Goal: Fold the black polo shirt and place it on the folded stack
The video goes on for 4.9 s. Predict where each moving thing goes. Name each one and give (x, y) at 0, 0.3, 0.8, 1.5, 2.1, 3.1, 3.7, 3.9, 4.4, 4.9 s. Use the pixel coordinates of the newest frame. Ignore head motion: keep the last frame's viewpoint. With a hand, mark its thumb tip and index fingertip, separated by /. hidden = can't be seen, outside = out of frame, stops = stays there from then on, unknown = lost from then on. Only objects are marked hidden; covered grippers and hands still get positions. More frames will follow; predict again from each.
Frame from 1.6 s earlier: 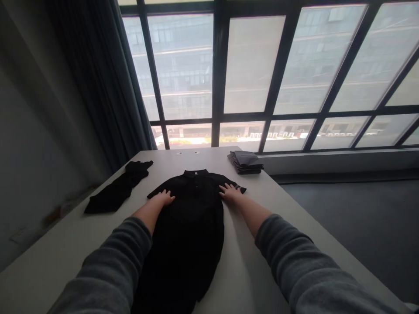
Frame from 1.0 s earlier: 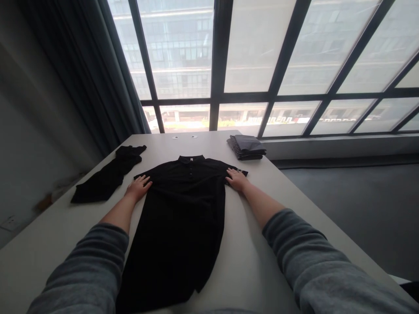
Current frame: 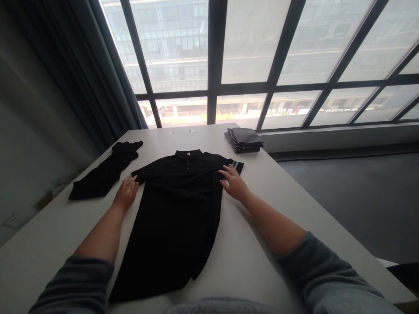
black polo shirt with striped sleeve: (179, 208) (177, 210) (177, 208) (190, 216) (187, 213) stops
left hand: (137, 184)/(136, 176) (148, 210)/(151, 200) (166, 290)/(171, 262) (153, 282)/(159, 275) (162, 236)/(167, 219) (146, 178)/(145, 175) (141, 174)/(140, 173) (137, 174)/(137, 174) stops
right hand: (221, 181)/(218, 172) (199, 269)/(196, 247) (206, 245)/(203, 245) (233, 248)/(232, 250) (223, 238)/(217, 216) (233, 172)/(234, 167) (234, 168)/(236, 164) (237, 170)/(239, 167) (239, 169)/(238, 164) (233, 171)/(236, 166)

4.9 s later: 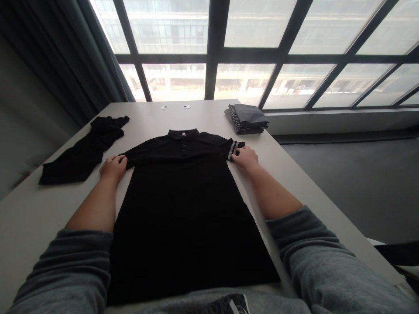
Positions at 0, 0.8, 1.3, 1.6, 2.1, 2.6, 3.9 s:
black polo shirt with striped sleeve: (183, 196) (184, 198) (187, 201) (188, 202) (190, 201) (188, 198) (184, 194)
left hand: (125, 158)/(124, 156) (126, 158)/(123, 155) (230, 169)/(227, 162) (237, 167)/(233, 160) (240, 171)/(238, 163) (243, 180)/(246, 170) (223, 160)/(217, 153)
right hand: (233, 153)/(237, 149) (243, 144)/(244, 142) (242, 138)/(242, 135) (240, 135)/(241, 132) (233, 134)/(232, 131) (212, 160)/(210, 156) (232, 159)/(239, 156)

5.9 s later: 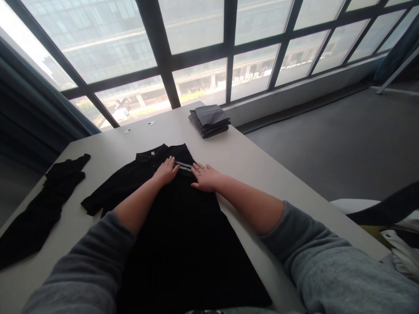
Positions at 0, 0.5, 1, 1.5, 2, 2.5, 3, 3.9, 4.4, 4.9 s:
black polo shirt with striped sleeve: (174, 218) (167, 223) (161, 230) (165, 234) (162, 240) (167, 233) (166, 230) (162, 232) (163, 229) (166, 227)
right hand: (191, 185)/(191, 169) (192, 185)/(191, 167) (213, 224)/(207, 203) (227, 227)/(219, 205) (202, 241)/(192, 220) (116, 227)/(116, 209) (105, 229)/(108, 212) (93, 252)/(97, 239) (126, 201)/(128, 191) (115, 185)/(120, 180)

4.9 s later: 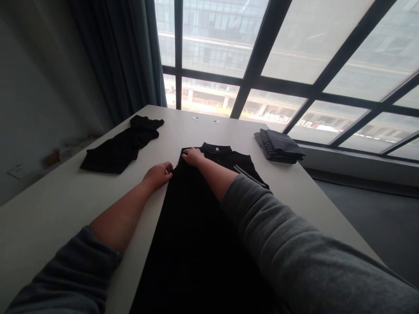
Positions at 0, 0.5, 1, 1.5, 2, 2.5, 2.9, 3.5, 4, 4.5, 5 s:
black polo shirt with striped sleeve: (207, 215) (206, 215) (206, 215) (205, 219) (204, 219) (206, 218) (203, 217) (206, 213) (217, 218) (221, 221) (225, 224)
left hand: (172, 173)/(172, 171) (171, 174)/(172, 172) (169, 172)/(171, 173) (183, 183)/(180, 170) (178, 184)/(174, 173) (185, 188)/(183, 175) (179, 208)/(177, 191) (179, 211)/(174, 194) (171, 207)/(169, 190) (176, 242)/(180, 220) (207, 288)/(217, 259)
right hand: (182, 155)/(183, 153) (183, 151)/(186, 152) (186, 148)/(185, 146) (180, 159)/(181, 151) (181, 155)/(183, 147) (183, 158)/(183, 151) (189, 154)/(189, 151) (218, 224)/(207, 205) (250, 234)/(240, 213) (248, 233)/(240, 212) (254, 270)/(238, 244)

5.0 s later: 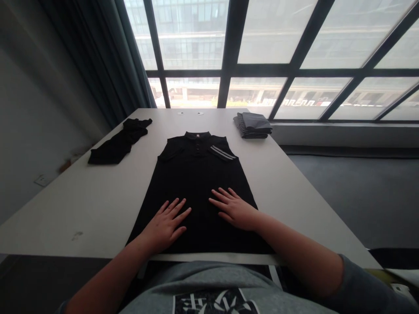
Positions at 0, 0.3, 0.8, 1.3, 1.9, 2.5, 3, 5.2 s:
black polo shirt with striped sleeve: (198, 186) (198, 185) (198, 188) (200, 187) (199, 188) (197, 187) (196, 188) (186, 192)
left hand: (185, 226)/(192, 209) (180, 235)/(190, 220) (214, 211)/(215, 194) (172, 208)/(172, 193) (194, 168)/(189, 159) (180, 209)/(186, 193) (164, 232)/(174, 214) (128, 241)/(133, 241)
right hand: (219, 213)/(209, 199) (222, 238)/(207, 222) (233, 200)/(229, 186) (232, 201)/(230, 186) (228, 207)/(222, 192) (227, 210)/(220, 194) (215, 192)/(207, 180) (161, 151)/(165, 151)

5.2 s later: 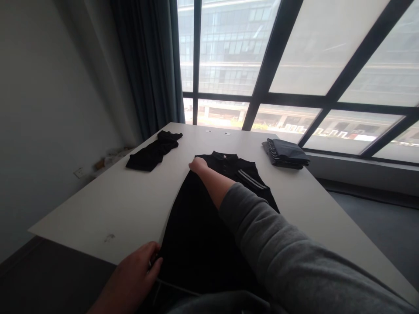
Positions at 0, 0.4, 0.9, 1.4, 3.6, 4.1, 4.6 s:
black polo shirt with striped sleeve: (213, 214) (235, 221) (234, 217) (229, 211) (234, 211) (239, 207) (226, 212)
left hand: (157, 258)/(160, 259) (197, 275)/(205, 268) (207, 257)/(215, 236) (202, 253)/(211, 231) (298, 283)/(302, 281) (289, 275)/(289, 273) (222, 260)/(221, 262)
right hand: (190, 165)/(193, 166) (222, 169)/(222, 170) (212, 174)/(214, 170) (208, 158)/(211, 155) (252, 171)/(252, 168) unknown

